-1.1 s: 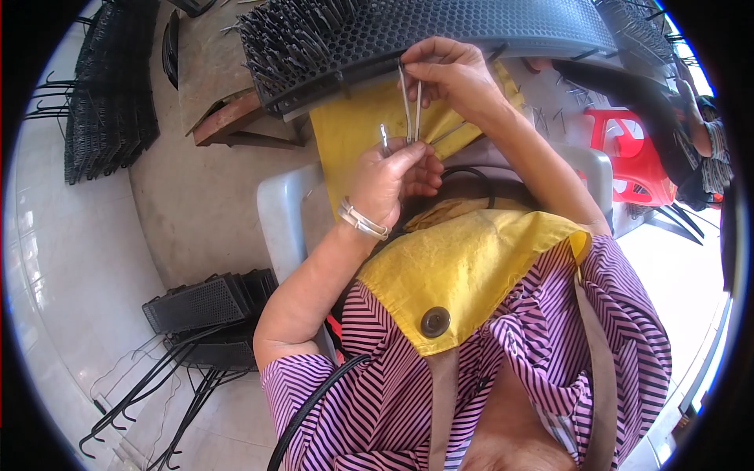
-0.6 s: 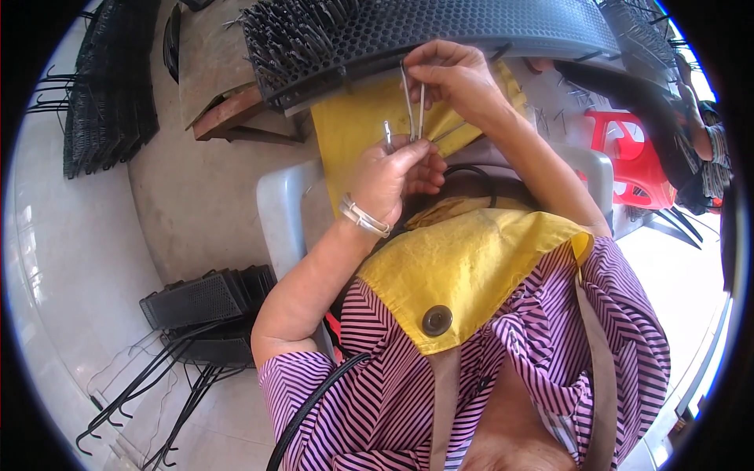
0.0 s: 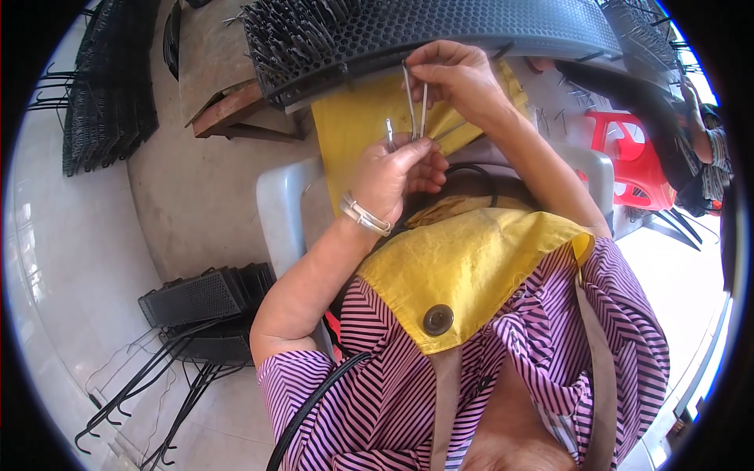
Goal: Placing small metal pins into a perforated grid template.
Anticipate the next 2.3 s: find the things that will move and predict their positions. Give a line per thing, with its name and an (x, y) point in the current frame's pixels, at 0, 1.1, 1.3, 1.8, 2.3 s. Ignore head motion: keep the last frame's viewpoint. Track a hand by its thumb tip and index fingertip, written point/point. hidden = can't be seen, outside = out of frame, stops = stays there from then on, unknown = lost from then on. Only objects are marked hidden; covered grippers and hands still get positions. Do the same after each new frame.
thin metal pin: (424, 111) (422, 72) (401, 18) hidden hidden
thin metal pin: (410, 101) (374, 92) (375, 94) (373, 90) (363, 98)
right hand: (416, 68)/(410, 63) (428, 44)/(423, 40) outside outside (340, 49)/(362, 41)

